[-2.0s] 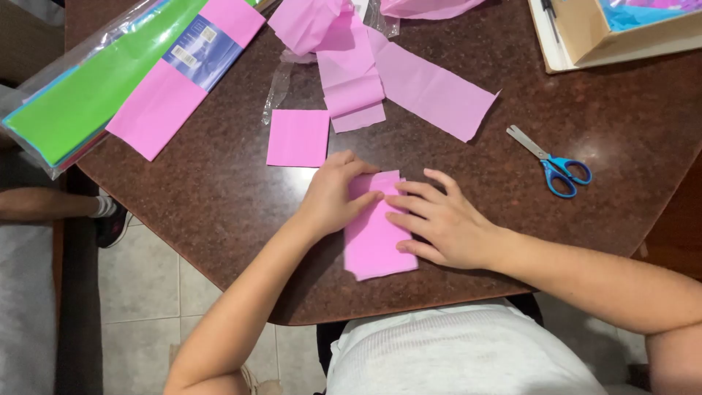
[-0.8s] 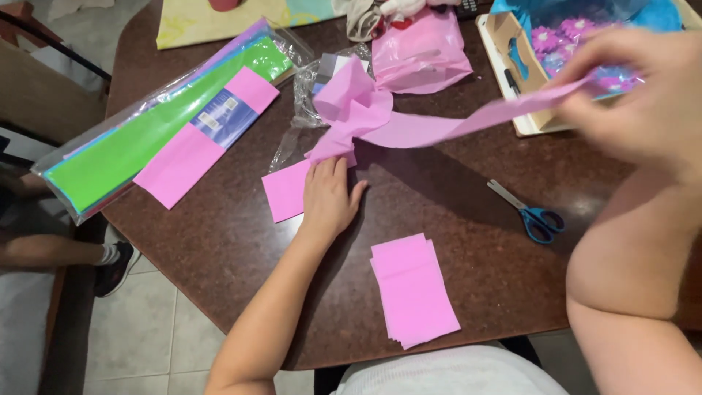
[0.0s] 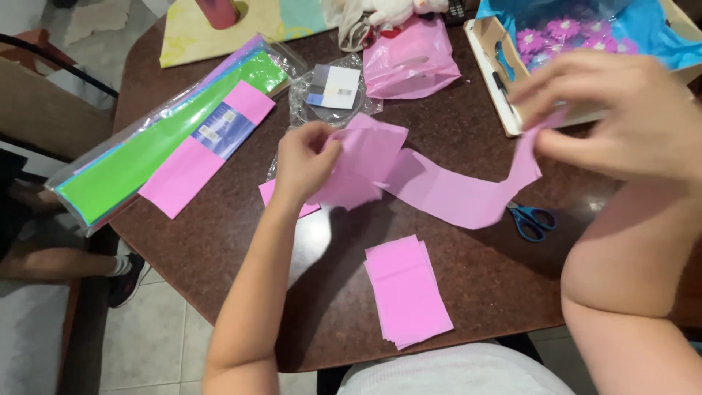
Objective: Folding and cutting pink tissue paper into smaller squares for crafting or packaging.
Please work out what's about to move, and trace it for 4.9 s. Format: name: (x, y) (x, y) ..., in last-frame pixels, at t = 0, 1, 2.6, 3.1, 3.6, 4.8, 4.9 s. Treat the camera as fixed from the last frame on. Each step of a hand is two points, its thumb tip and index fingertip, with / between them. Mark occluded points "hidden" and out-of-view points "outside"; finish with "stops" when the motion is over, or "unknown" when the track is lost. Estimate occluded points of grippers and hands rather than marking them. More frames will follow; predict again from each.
long pink tissue paper strip: (411, 178) (394, 137) (354, 348) (413, 263) (409, 307) (392, 215) (394, 218)
left hand: (338, 137)/(336, 151) (261, 98)/(259, 99) (235, 101)/(238, 93) (154, 91)/(151, 96) (258, 72)/(255, 100) (337, 130)/(361, 103) (370, 138)/(367, 107)
right hand: (540, 126)/(529, 131) (439, 128)/(438, 121) (463, 205)/(463, 190) outside/(693, 167) (600, 229)/(619, 283) (371, 101)/(389, 105) (365, 106)/(385, 110)

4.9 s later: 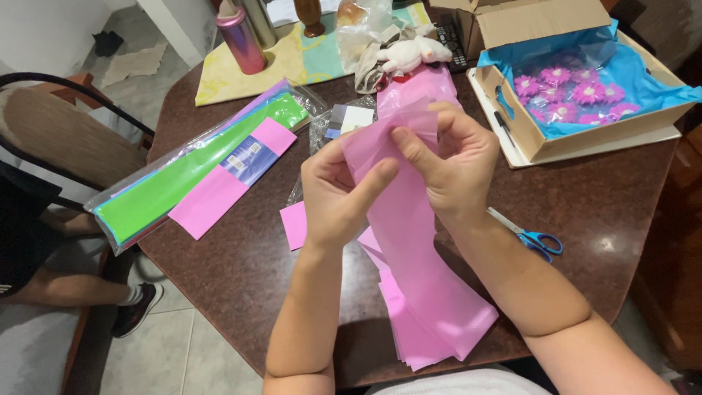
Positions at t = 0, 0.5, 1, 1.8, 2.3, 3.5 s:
long pink tissue paper strip: (410, 233) (406, 235) (405, 237) (406, 235) (409, 233) (416, 203)
left hand: (391, 157)/(389, 132) (381, 141)/(382, 136) (383, 147)/(383, 134) (377, 149)/(373, 134) (388, 152)/(370, 128) (414, 212)/(403, 198)
right hand: (387, 131)/(404, 135) (391, 137)/(416, 130) (403, 134)/(416, 130) (398, 140)/(417, 130) (395, 146)/(402, 131) (442, 94)/(454, 89)

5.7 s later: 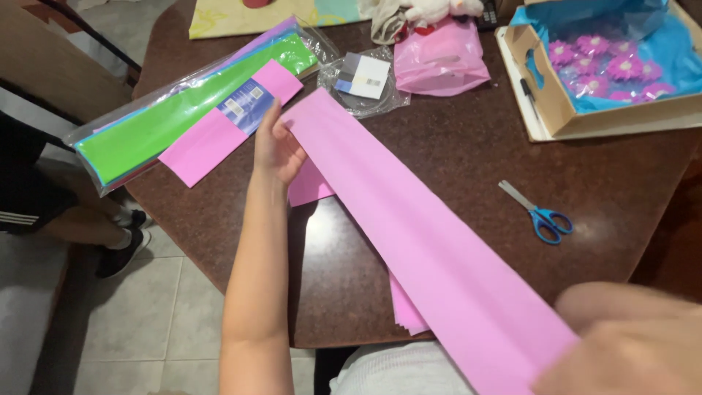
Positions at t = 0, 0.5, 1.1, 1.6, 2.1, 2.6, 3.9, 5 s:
long pink tissue paper strip: (422, 241) (363, 175) (375, 154) (425, 215) (427, 253) (424, 251) (430, 266) (432, 272)
blue-handled scissors: (536, 213) (536, 213) (536, 213) (536, 213) (591, 229) (525, 223) (496, 235) (493, 251)
left hand: (274, 102)/(301, 110) (317, 42)/(304, 32) (342, 5)/outside (432, 185)/(430, 160) (430, 239)/(438, 223) (419, 243)/(435, 234) (431, 262)/(444, 264) (423, 267)/(451, 274)
right hand: outside (431, 343)/(412, 335) (430, 344)/(408, 303) (563, 244)/(570, 230) (608, 287)/(547, 275) (565, 296)/(551, 315) (542, 307)/(535, 328) (522, 321)/(524, 324)

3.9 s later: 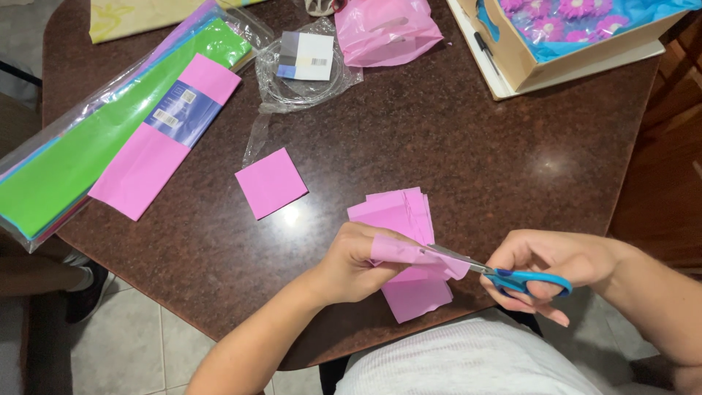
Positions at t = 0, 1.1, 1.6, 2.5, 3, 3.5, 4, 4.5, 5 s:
long pink tissue paper strip: (415, 263) (418, 269) (417, 272) (426, 286) (386, 236) (346, 196) (348, 187) (362, 153) (371, 196)
blue-handled scissors: (496, 274) (491, 283) (483, 285) (467, 289) (481, 183) (490, 162) stops
sheer pink tissue paper piece: hidden hidden hidden hidden hidden hidden (291, 126) (280, 142) (280, 142)
left hand: (415, 258)/(429, 259) (407, 264)/(438, 270) (408, 267)/(439, 272) (416, 276)/(451, 285) (384, 223)/(392, 223) (325, 155)/(318, 142) (327, 153)/(311, 125) (380, 191)/(341, 131) (332, 158)/(335, 157)
right hand: (541, 294)/(532, 306) (521, 308)/(520, 303) (507, 311)/(520, 301) (492, 320)/(504, 304) (485, 204)/(499, 203) (457, 142)/(459, 131) (332, 119)/(337, 112) (370, 84)/(372, 77) (402, 216)/(401, 211)

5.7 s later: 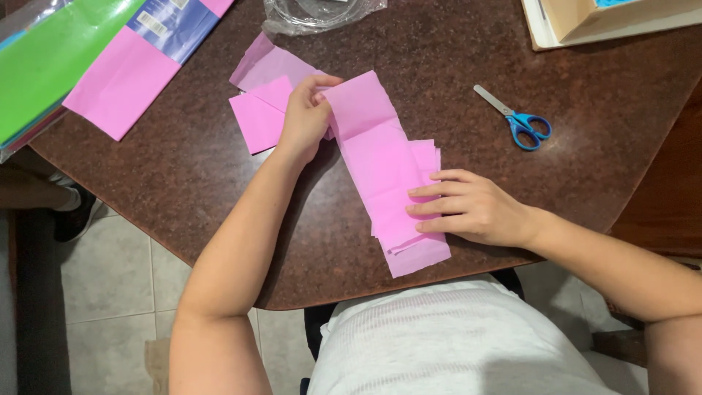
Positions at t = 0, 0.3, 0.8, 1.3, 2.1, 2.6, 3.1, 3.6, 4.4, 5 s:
long pink tissue paper strip: (378, 162) (374, 159) (377, 159) (383, 163) (385, 164) (386, 165) (388, 164) (388, 153) (377, 159) (387, 150)
blue-handled scissors: (516, 118) (516, 118) (516, 118) (516, 118) (516, 118) (516, 118) (516, 118) (516, 118) (516, 118) (526, 128)
left hand: (333, 101)/(339, 84) (326, 98)/(318, 88) (332, 91)/(319, 105) (324, 91)/(328, 104) (312, 83)/(325, 97) (317, 84)/(323, 96) (347, 96)/(347, 102) (360, 94)/(342, 80) (343, 99)/(332, 89) (376, 120)/(370, 99)
right hand: (432, 224)/(419, 229) (432, 236)/(421, 233) (434, 241)/(425, 233) (435, 242)/(426, 234) (438, 241)/(428, 235) (438, 241)/(429, 235) (439, 244)/(428, 235) (437, 246)/(427, 236) (434, 251)/(425, 235) (545, 144)/(546, 133)

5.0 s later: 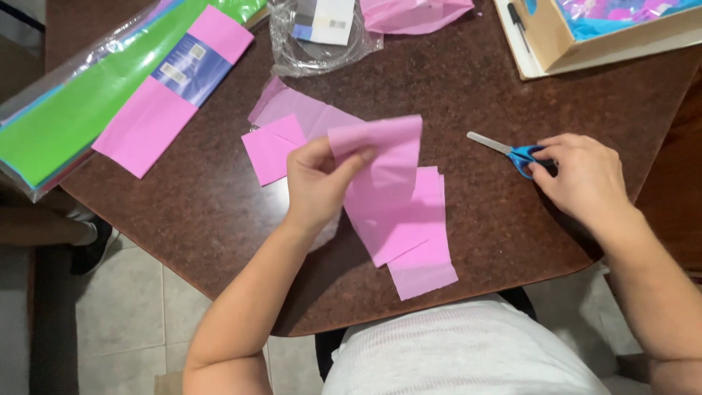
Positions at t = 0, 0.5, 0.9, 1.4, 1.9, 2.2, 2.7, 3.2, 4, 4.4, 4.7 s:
long pink tissue paper strip: (384, 181) (395, 210) (397, 215) (407, 223) (414, 234) (421, 243) (427, 248) (429, 255) (435, 270) (381, 176) (363, 172)
blue-handled scissors: (516, 154) (551, 234) (531, 238) (508, 245) (500, 254) (501, 256) (498, 262) (493, 266) (469, 266) (502, 138) (502, 143)
left hand: (372, 154)/(366, 136) (369, 197)/(380, 186) (380, 203)/(386, 192) (396, 214)/(411, 214) (398, 223)/(413, 225) (390, 233)/(419, 234) (405, 239)/(425, 244) (413, 245)/(434, 251) (421, 263)/(443, 263) (367, 165)/(362, 143) (345, 123)/(343, 115)
right hand: (536, 167)/(536, 157) (624, 255)/(533, 267) (597, 262)/(535, 274) (563, 270)/(523, 278) (550, 279)/(531, 286) (552, 281)/(532, 287) (543, 285)/(525, 289) (521, 288)/(524, 284) (502, 298)/(491, 291) (511, 159)/(524, 150) (514, 163)/(534, 147)

